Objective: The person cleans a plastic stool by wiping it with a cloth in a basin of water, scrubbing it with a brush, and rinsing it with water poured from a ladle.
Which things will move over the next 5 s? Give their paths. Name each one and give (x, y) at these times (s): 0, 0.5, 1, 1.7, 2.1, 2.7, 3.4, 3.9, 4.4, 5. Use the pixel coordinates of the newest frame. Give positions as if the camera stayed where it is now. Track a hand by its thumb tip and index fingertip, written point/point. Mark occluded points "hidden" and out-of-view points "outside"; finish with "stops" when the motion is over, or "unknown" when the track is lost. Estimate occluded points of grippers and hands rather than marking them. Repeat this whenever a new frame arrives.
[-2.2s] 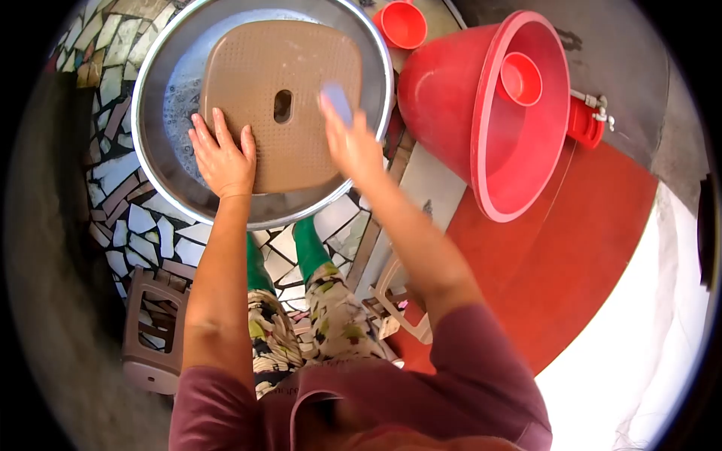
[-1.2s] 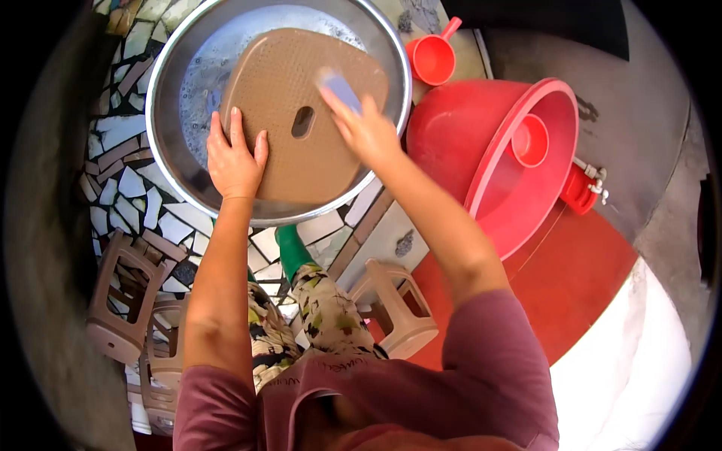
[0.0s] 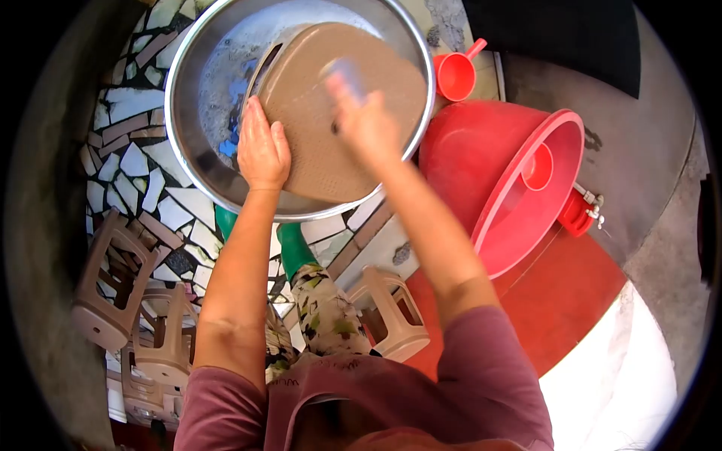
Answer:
brown plastic stool: (333, 113) (334, 118) (343, 115) (345, 117) (345, 116) (344, 119) (338, 117) (324, 109) (282, 124) (284, 121)
purple scrub brush: (346, 82) (346, 65) (333, 179) (344, 171) (375, 177) (417, 84) (370, 46) (274, 118) (291, 41) (253, 114)
left hand: (278, 124)/(254, 98) (279, 124)/(250, 99) (276, 115)/(254, 100) (285, 114)/(257, 98) (287, 114)/(256, 98) (290, 117)/(256, 102) (268, 117)/(257, 101) (258, 121)/(243, 103) (247, 123)/(213, 109) unknown
right hand: (324, 114)/(315, 90) (330, 109)/(320, 84) (336, 185)/(337, 158) (346, 171)/(362, 159) (375, 176)/(367, 157) (400, 115)/(398, 92) (346, 83)/(353, 54) (283, 131)/(265, 111) (289, 76)/(275, 57) (274, 120)/(258, 100)

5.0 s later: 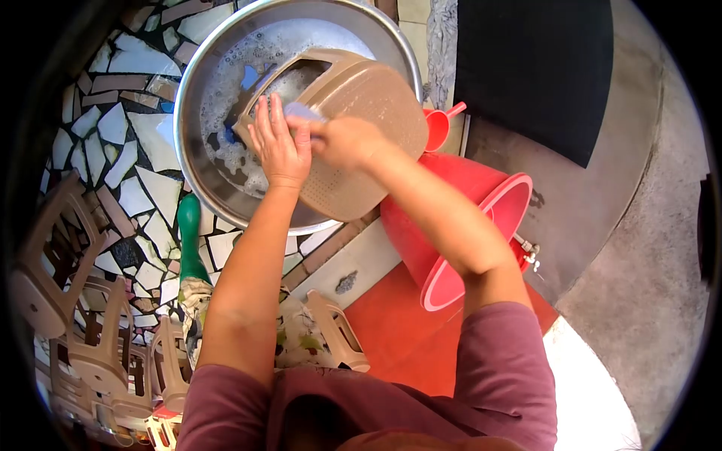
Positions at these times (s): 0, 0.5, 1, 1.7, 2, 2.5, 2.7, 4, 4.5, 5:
brown plastic stool: (341, 134) (343, 133) (330, 132) (368, 142) (370, 148) (374, 150) (374, 152) (343, 154) (337, 151) (335, 145)
purple scrub brush: (306, 116) (378, 62) (353, 81) (354, 146) (399, 165) (427, 146) (432, 135) (374, 140) (366, 144) (369, 147)
right hand: (326, 129)/(312, 106) (366, 85)/(356, 62) (349, 113)/(336, 88) (346, 167)/(349, 143) (376, 185)/(384, 164) (412, 152)/(430, 136) (422, 140)/(439, 130) (378, 138)/(364, 133) (372, 155)/(366, 130) (389, 145)/(373, 141)

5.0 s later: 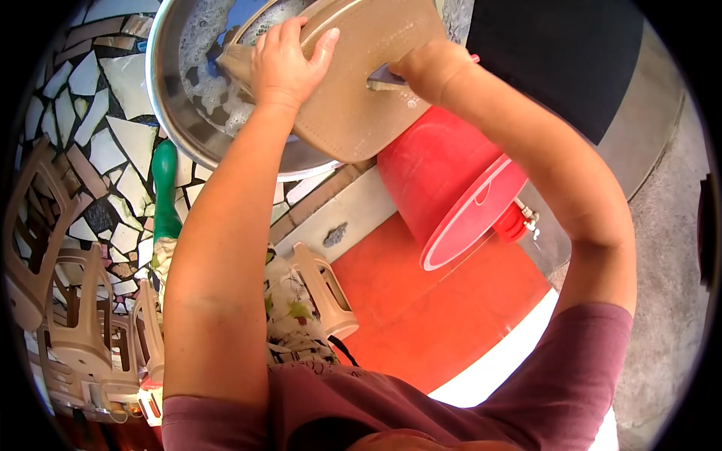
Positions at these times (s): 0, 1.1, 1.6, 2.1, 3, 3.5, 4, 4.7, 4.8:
brown plastic stool: (350, 68) (355, 50) (364, 55) (384, 67) (390, 80) (379, 87) (366, 80) (370, 81) (372, 82)
purple scrub brush: (390, 77) (404, 78) (400, 102) (397, 99) (441, 93) (426, 116) (433, 111) (433, 62) (446, 72)
left hand: (337, 35)/(303, 20) (345, 39)/(316, 20) (342, 37)/(314, 22) (345, 41)/(321, 23) (361, 45)/(318, 16) (340, 60)/(298, 36) (321, 62)/(276, 47) stops
right hand: (417, 76)/(395, 71) (414, 82)/(387, 74) (394, 103)/(381, 85) (399, 145)/(390, 104) (428, 121)/(432, 106) (405, 138)/(418, 121) (417, 117)/(431, 100) (401, 75)/(417, 57) (408, 74)/(424, 57)

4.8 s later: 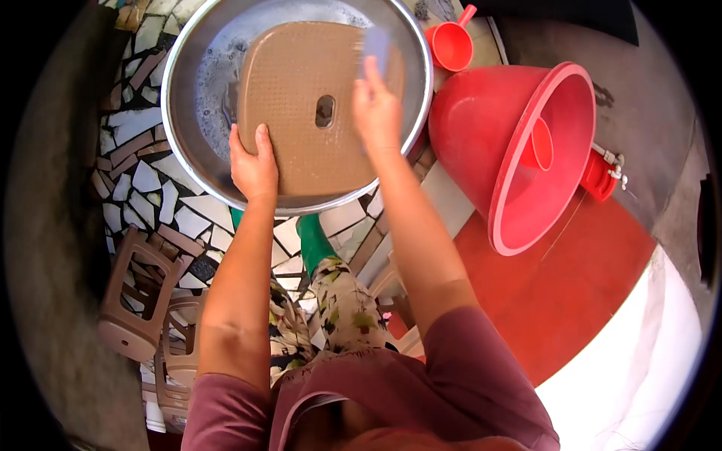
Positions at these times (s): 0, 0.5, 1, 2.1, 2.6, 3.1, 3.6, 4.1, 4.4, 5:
brown plastic stool: (322, 108) (322, 105) (324, 109) (313, 107) (317, 109) (326, 103) (330, 98) (326, 98) (322, 101) (311, 97)
purple scrub brush: (375, 56) (266, 74) (373, 110) (381, 172) (413, 90) (391, 143) (402, 55) (369, 118) (346, 66) (328, 140)
left hand: (262, 127)/(234, 128) (260, 127)/(232, 127) (263, 127)/(235, 126) (254, 133)/(252, 129) (329, 159)/(338, 162) (308, 125)/(297, 90) (314, 126)/(301, 89) (310, 128)/(296, 92) (307, 126)/(295, 90) (301, 128)/(289, 91)
right hand: (336, 86)/(344, 59) (283, 106)/(282, 76) (359, 146)/(365, 121) (364, 182)/(391, 157) (407, 103)/(421, 75) (383, 166)/(390, 145) (390, 97)/(397, 74) (362, 137)/(367, 109) (344, 117)/(344, 89) (338, 120)/(327, 132)

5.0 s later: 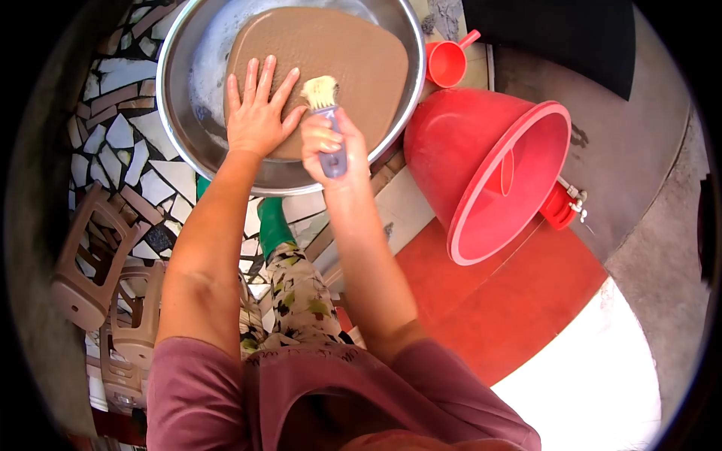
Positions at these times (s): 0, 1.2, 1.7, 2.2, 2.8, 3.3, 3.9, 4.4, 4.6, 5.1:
purple scrub brush: (327, 124) (339, 107) (339, 106) (336, 100) (383, 122) (357, 128) (400, 89) (368, 127) (383, 43) (325, 91)
right hand: (341, 107)/(329, 116) (354, 95)/(346, 104) (353, 95)/(342, 100) (348, 93)/(333, 93) (375, 140)/(388, 118) (356, 150)/(362, 125) (386, 113)/(398, 90) (363, 130)/(372, 105) (364, 84)/(374, 59) (330, 108)/(333, 78)

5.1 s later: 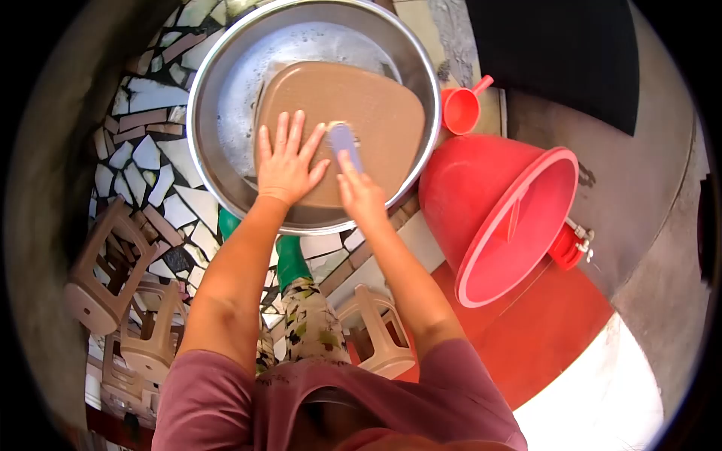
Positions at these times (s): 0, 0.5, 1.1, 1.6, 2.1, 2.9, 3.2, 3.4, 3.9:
brown plastic stool: (339, 136) (333, 135) (335, 132) (347, 144) (349, 144) (349, 139) (341, 135) (338, 132) (327, 201)
purple scrub brush: (345, 149) (380, 101) (287, 114) (350, 186) (401, 161) (406, 167) (360, 202) (358, 203) (328, 278)
right hand: (349, 164)/(353, 138) (358, 126)/(363, 97) (320, 136)/(311, 110) (344, 215)/(350, 192) (376, 185)/(381, 167) (387, 192)/(403, 170) (347, 228)/(359, 203) (345, 231)/(357, 207) (327, 297)/(330, 278)

